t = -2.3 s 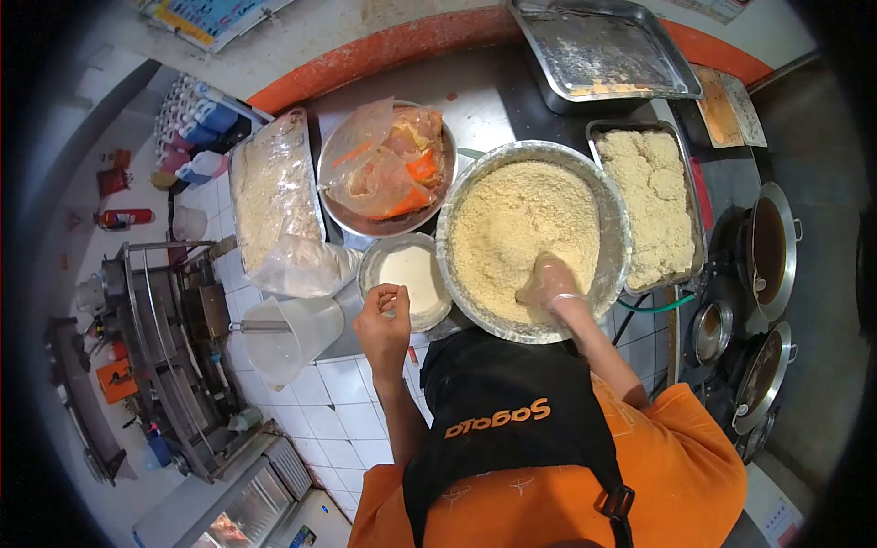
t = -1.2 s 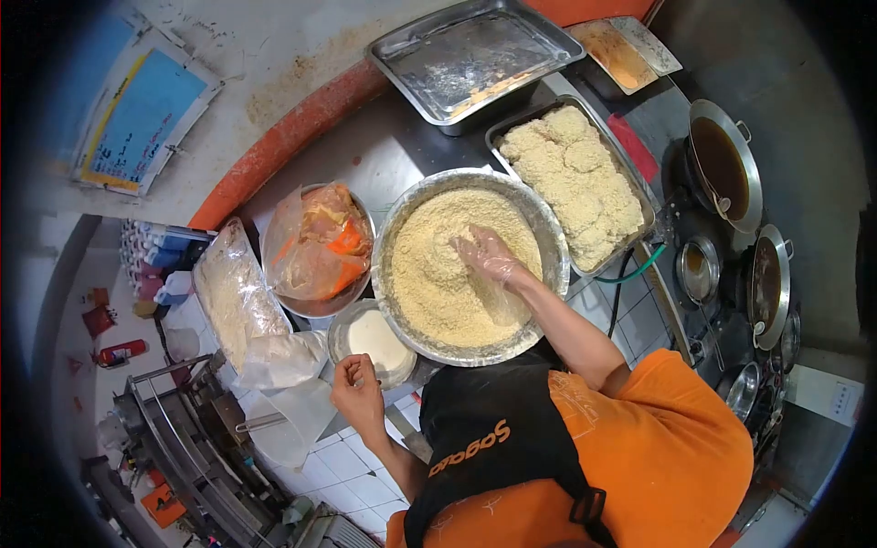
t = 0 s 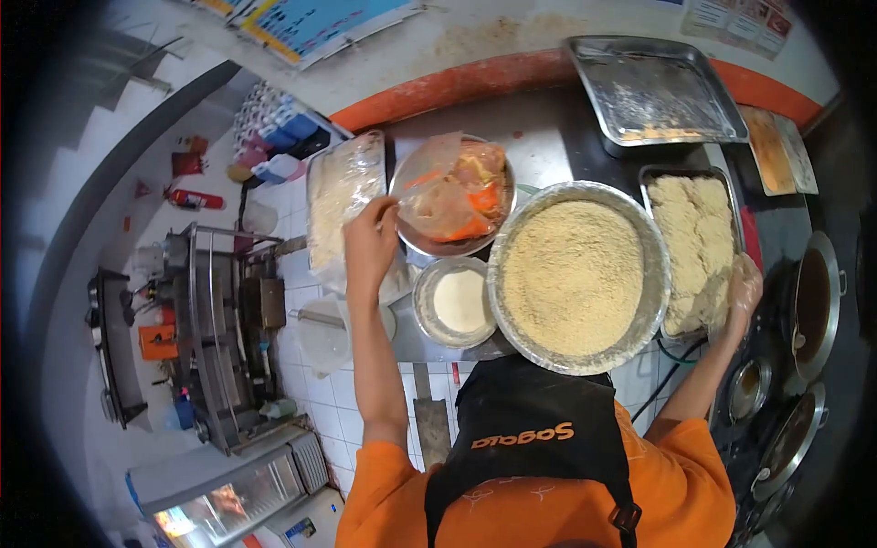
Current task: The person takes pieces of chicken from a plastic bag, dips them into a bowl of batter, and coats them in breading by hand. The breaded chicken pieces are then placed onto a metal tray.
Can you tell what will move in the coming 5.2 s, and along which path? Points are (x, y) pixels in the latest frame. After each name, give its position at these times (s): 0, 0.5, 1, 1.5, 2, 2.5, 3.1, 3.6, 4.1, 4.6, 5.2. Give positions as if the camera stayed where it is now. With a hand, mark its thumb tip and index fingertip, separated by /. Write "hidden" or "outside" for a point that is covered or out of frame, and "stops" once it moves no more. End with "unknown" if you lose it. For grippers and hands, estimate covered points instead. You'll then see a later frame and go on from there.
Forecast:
clear plastic bag with orange label: (438, 195) (439, 189) (437, 192) (436, 186) (423, 169) (430, 193) (422, 181) (438, 191) stops
chicken piece: (713, 299) (697, 310) hidden hidden hidden hidden hidden hidden hidden hidden hidden
chicken piece: hidden hidden hidden hidden (421, 174) (414, 175) (436, 222) (472, 269) (456, 292) (440, 301) (454, 304)
left hand: (394, 210)/(394, 203) (434, 221)/(436, 216) (433, 236)/(446, 228) (430, 224)/(431, 216) (419, 187)/(418, 174) (408, 181)/(407, 175) (421, 228)/(424, 211) (470, 314)/(465, 309) (454, 336)/(441, 332) (433, 349)/(420, 339) (438, 327)/(432, 313)
right hand: (737, 259)/(742, 253) (729, 277)/(727, 268) (679, 254)/(677, 239) (648, 256)/(643, 240) (458, 197)/(456, 180) (447, 210)/(441, 174) (434, 249)/(428, 217) (465, 291)/(463, 264) (426, 316)/(423, 289) (416, 321)/(414, 296) (513, 280)/(510, 266)

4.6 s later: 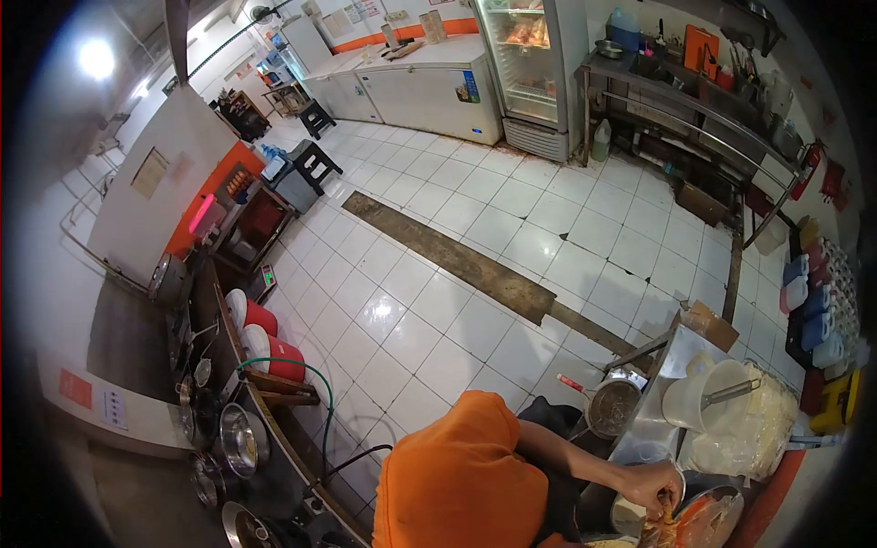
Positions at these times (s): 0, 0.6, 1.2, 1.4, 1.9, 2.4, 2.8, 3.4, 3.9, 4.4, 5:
chicken piece: (666, 521) (654, 521) (640, 489) (641, 496) (643, 489) (657, 496) (652, 524) outside hidden hidden outside
left hand: (652, 516)/(665, 509) (659, 524)/(668, 524) (625, 498)/(632, 496) (649, 506)/(656, 500) (654, 495)/(658, 489) (663, 503)/(669, 494) (654, 538)/(666, 531) outside/(653, 539) (655, 509)/(660, 498) (654, 501)/(660, 491) (651, 508)/(658, 498)
right hand: (676, 514)/(686, 509) outside outside outside outside outside outside outside outside outside outside

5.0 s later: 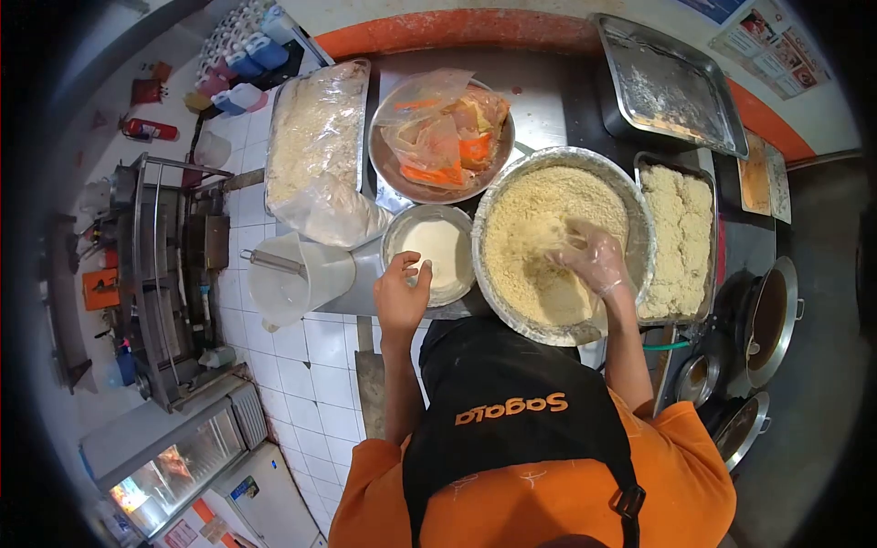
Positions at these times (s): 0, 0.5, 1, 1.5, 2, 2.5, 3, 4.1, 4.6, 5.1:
clear plastic bag with orange label: (425, 133) (425, 133) (425, 133) (425, 133) (425, 133) (425, 133) (425, 133) (440, 125) (429, 93) (419, 137)
chicken piece: (559, 238) (562, 236) (564, 234) (566, 232) (631, 234) (693, 292) (689, 292) hidden hidden hidden
left hand: (427, 265)/(415, 259) (423, 265)/(411, 258) (425, 264)/(413, 258) (418, 265)/(409, 260) (418, 269)/(410, 262) (420, 264)/(411, 256) (394, 142)/(390, 130) (456, 141)/(450, 122) (432, 106)/(422, 86) (411, 119)/(413, 115)
right hand: (551, 258)/(568, 223) (542, 286)/(561, 270) (558, 247)/(560, 212) (557, 222)/(567, 219) (654, 229)/(640, 232) (712, 286)/(704, 286) (701, 279)/(706, 285) (469, 157)/(461, 134) (359, 215)/(350, 197) (365, 227)/(358, 212)

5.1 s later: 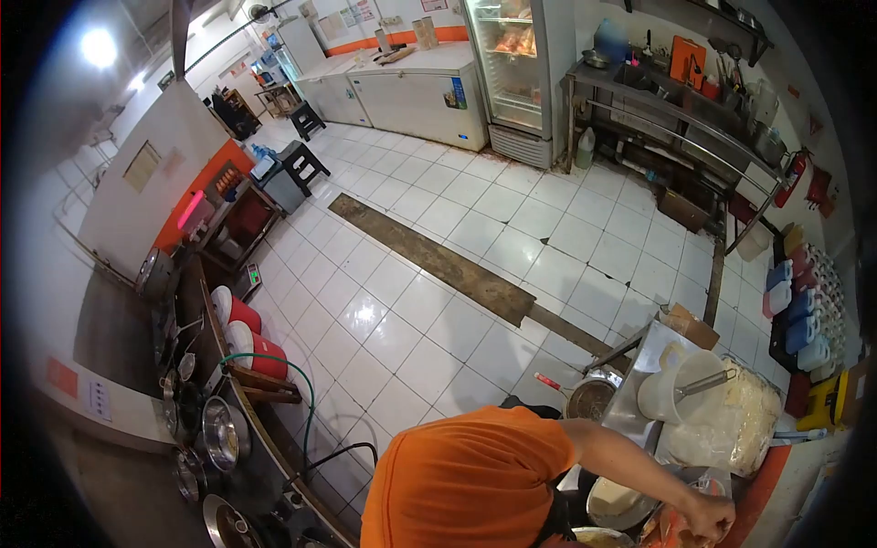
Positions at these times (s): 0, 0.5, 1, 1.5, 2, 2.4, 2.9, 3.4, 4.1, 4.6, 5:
chicken piece: hidden (660, 547) outside (610, 541) (637, 491) (605, 483) (613, 470) (627, 471) outside outside outside
left hand: (711, 537)/(711, 539) (645, 547)/(654, 532) (632, 544)/(642, 546) (637, 543)/outside (652, 501)/(658, 500) (613, 497)/(617, 497) (625, 488)/(632, 481) (641, 486)/(649, 477) outside (632, 528)/(645, 518) (640, 510)/(652, 499)
right hand: (693, 501)/(699, 492) (669, 539)/(673, 532) outside outside outside outside outside outside outside outside outside

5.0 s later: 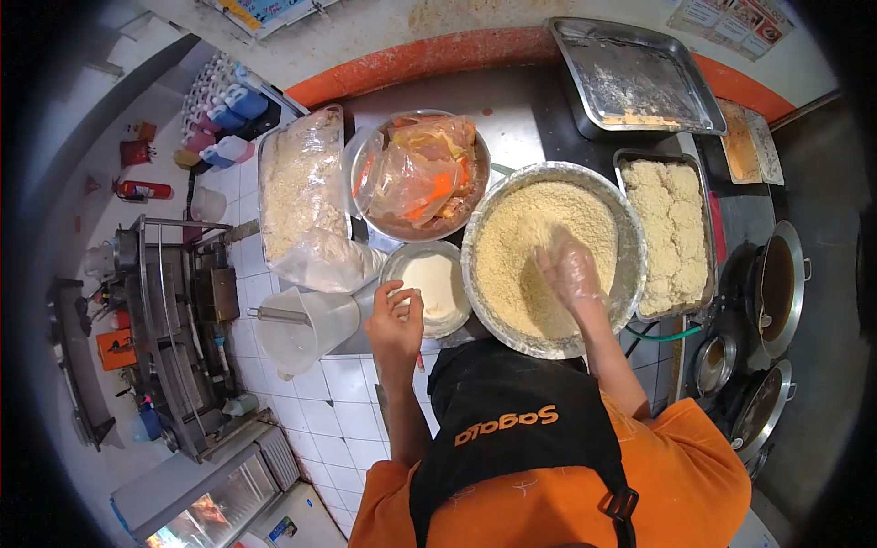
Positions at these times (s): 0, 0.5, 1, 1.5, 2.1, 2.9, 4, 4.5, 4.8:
clear plastic bag with orange label: (408, 182) (408, 182) (408, 182) (408, 182) (408, 182) (408, 182) (404, 176) (279, 177) (156, 294)
chicken piece: (525, 248) (527, 249) (530, 251) hidden hidden (575, 232) (676, 247) hidden hidden
left hand: (418, 295)/(401, 285) (414, 299)/(404, 292) (416, 298)/(406, 292) (414, 303)/(405, 297) (412, 306)/(403, 300) (409, 307)/(401, 303) (421, 200)/(393, 173) (276, 223)/(252, 217) (167, 317)/(151, 316)
right hand: (539, 255)/(550, 236) (544, 240)/(566, 210) (537, 275)/(555, 234) (535, 301)/(552, 288) (554, 255)/(562, 220) (597, 220)/(597, 219) (689, 214)/(697, 204) (666, 235)/(671, 218) (614, 219)/(615, 200)

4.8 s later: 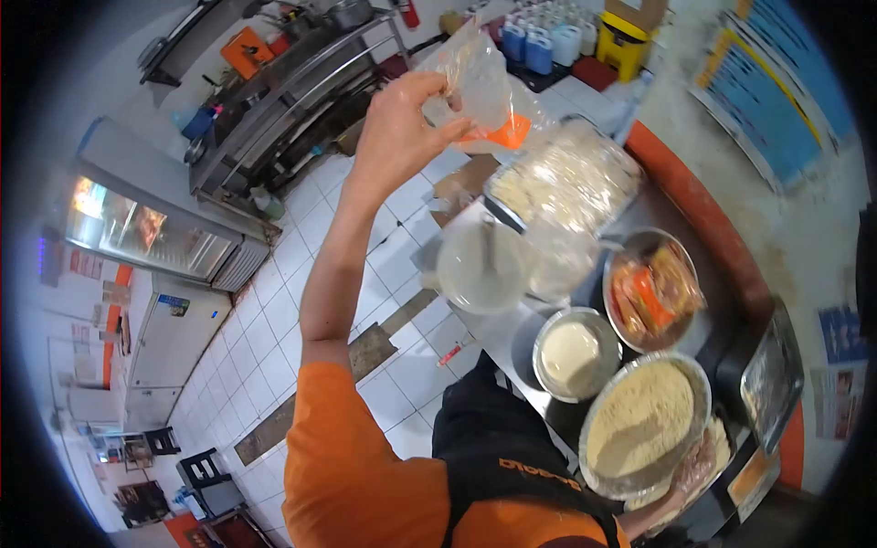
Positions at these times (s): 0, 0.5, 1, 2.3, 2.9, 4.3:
clear plastic bag with orange label: (480, 96) (464, 158) (459, 179) hidden hidden hidden
plastic bag full of marinated chicken: (655, 288) (655, 288) (655, 288) (682, 308) stops
left hand: (465, 125)/(450, 97) (458, 151)/(448, 143) (398, 218)/(394, 211) (652, 310)/(643, 309) (694, 259)/(695, 260) (701, 270)/(703, 276)
right hand: (700, 440)/(707, 431) (685, 458)/(694, 452) (699, 369)/(707, 358) (703, 311)/(707, 304) (703, 335)/(711, 316) (728, 274)/(720, 295)

